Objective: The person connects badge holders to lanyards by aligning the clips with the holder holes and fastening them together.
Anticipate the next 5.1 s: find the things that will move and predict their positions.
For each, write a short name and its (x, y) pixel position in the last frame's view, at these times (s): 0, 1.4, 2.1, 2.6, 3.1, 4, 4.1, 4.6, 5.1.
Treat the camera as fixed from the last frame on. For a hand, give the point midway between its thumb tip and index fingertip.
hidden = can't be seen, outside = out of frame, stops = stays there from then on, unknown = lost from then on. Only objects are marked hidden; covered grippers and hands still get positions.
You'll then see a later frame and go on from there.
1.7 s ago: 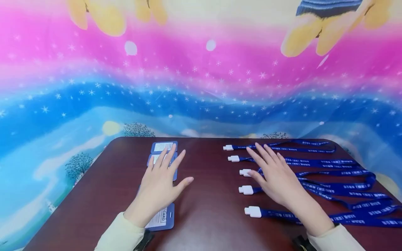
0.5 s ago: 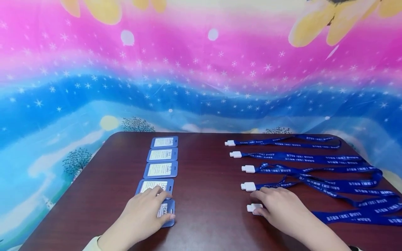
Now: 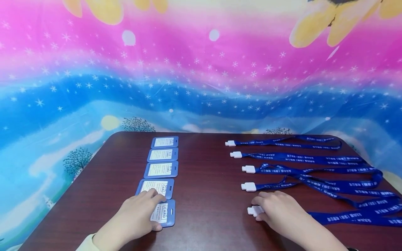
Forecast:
blue badge holder: (156, 213) (168, 214) stops
blue lanyard with white clip: (336, 218) (326, 216) (313, 214) (301, 213) (288, 212) (284, 211) (284, 211) (282, 211) (280, 211)
left hand: (165, 217) (179, 218) stops
right hand: (257, 215) (244, 212) (228, 212) (214, 210) (202, 211) (198, 210) stops

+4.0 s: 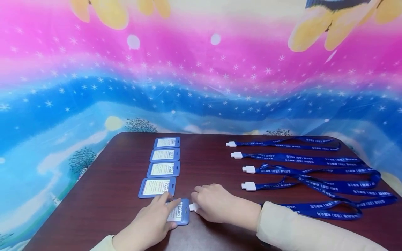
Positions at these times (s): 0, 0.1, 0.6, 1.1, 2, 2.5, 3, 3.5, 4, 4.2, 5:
blue badge holder: (157, 187) (157, 187) (157, 187) (157, 187) (157, 187) (157, 187) (158, 187) (158, 187) (163, 187) (170, 188) (173, 187)
blue lanyard with white clip: (283, 209) (283, 209) (281, 209) (279, 209) (275, 211) stops
blue lanyard with white clip: (325, 190) (325, 190) (325, 190) (325, 190) (325, 190) (325, 190) (325, 191) (325, 191) (326, 191) (325, 192) (310, 189)
left hand: (181, 216) (181, 216) (180, 215) (179, 214) (177, 211) (171, 194) (166, 191) (165, 187) (171, 188) (178, 188) (182, 189)
right hand: (199, 208) (199, 208) (198, 210) (197, 210) (210, 206) (242, 189) (250, 188) (250, 189) (250, 189) (250, 189) (230, 189)

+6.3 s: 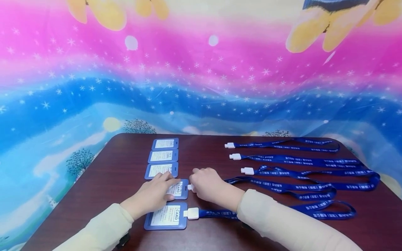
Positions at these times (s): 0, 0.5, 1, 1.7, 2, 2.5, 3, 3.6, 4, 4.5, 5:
blue badge holder: (161, 170) (161, 170) (161, 170) (161, 170) (161, 170) (161, 170) (162, 170) (171, 171) stops
blue lanyard with white clip: (317, 174) (317, 174) (317, 174) (317, 174) (317, 174) (318, 174) (318, 174) (316, 175) (302, 174) (288, 172) (271, 169)
left hand: (179, 191) (180, 190) (180, 191) (171, 186) (170, 187) (168, 179) (173, 169) (184, 170) stops
right hand: (194, 188) (192, 188) (192, 188) (219, 178) (239, 172) (246, 172) (246, 172) (244, 172) (230, 173) (217, 171) (199, 172)

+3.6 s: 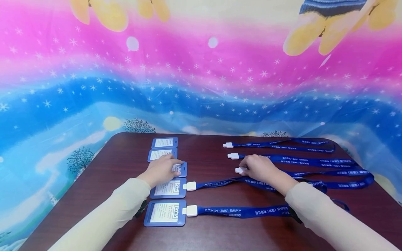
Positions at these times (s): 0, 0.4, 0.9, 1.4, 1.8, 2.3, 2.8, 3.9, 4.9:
blue lanyard with white clip: (312, 174) (298, 173) (284, 171) (268, 169) (265, 168) stops
left hand: (183, 169) (183, 170) (183, 170) (184, 171) (184, 170) (183, 169) (184, 170) (179, 167) (171, 152)
right hand: (242, 171) (228, 172) (215, 170) (198, 171) (193, 170) (190, 169) (190, 169) (229, 155) (234, 158)

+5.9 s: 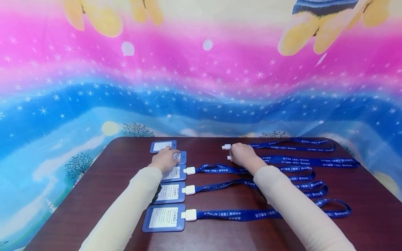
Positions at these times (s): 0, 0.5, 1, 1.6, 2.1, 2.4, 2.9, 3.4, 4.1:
blue lanyard with white clip: (295, 161) (288, 160) (267, 159) (251, 158) (248, 157) stops
right hand: (234, 160) (226, 159) (208, 158) (193, 155) (190, 155) (190, 156) (189, 157) (190, 156) (218, 145)

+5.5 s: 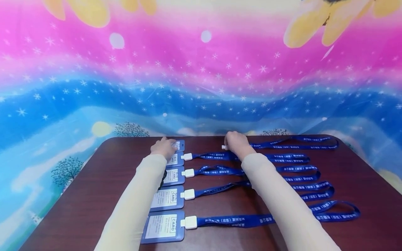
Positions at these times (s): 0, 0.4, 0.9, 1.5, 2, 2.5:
blue lanyard with white clip: (283, 144) (275, 144) (253, 145) (242, 143) stops
right hand: (229, 148) (219, 146) (199, 146) (188, 145) (187, 145) (186, 143)

